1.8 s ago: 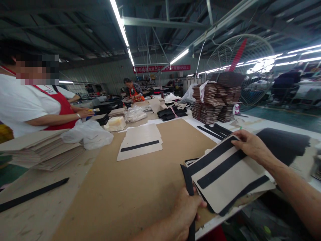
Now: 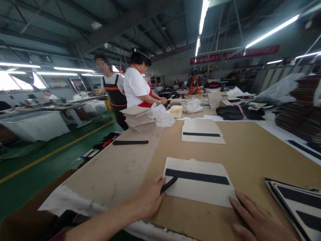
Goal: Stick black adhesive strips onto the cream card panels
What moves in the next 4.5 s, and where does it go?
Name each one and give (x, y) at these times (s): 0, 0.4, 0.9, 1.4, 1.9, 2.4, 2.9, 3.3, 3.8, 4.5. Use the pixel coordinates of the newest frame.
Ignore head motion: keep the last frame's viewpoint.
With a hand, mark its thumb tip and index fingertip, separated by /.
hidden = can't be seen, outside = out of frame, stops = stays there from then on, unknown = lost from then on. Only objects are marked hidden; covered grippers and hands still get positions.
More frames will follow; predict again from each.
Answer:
cream card panel with black middle strip: (197, 182) (197, 194) stops
black adhesive strip: (169, 185) (163, 206) (183, 206) (200, 209) (221, 174) (198, 176) (196, 177) (197, 176) (196, 173) (193, 172)
black adhesive strip: (168, 186) (162, 207) (180, 208) (179, 208) (145, 190) (153, 185) (154, 185) (154, 185) (149, 183) (148, 184)
left hand: (164, 194)/(168, 180) (170, 179)/(184, 199) (183, 182)/(196, 218) (188, 195)/(199, 219) (155, 191)/(164, 191) (162, 187)/(167, 177) (162, 186)/(167, 176) (162, 186)/(167, 177) (157, 186)/(168, 176) (156, 186)/(167, 175)
right hand: (236, 225)/(228, 202) (205, 201)/(199, 198) (193, 193)/(187, 173) (210, 186)/(204, 192) (198, 155)/(201, 160) (174, 165)/(174, 167) (174, 167)/(173, 169) (176, 167)/(176, 168) (216, 173)/(220, 171) (219, 173)/(222, 173)

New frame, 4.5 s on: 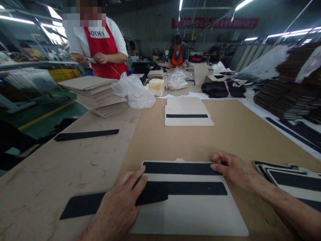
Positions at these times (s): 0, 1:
black adhesive strip: (116, 201) (122, 186)
left hand: (131, 199)/(147, 178) (149, 183)/(163, 166)
right hand: (212, 165)/(215, 165) (210, 174)/(188, 162)

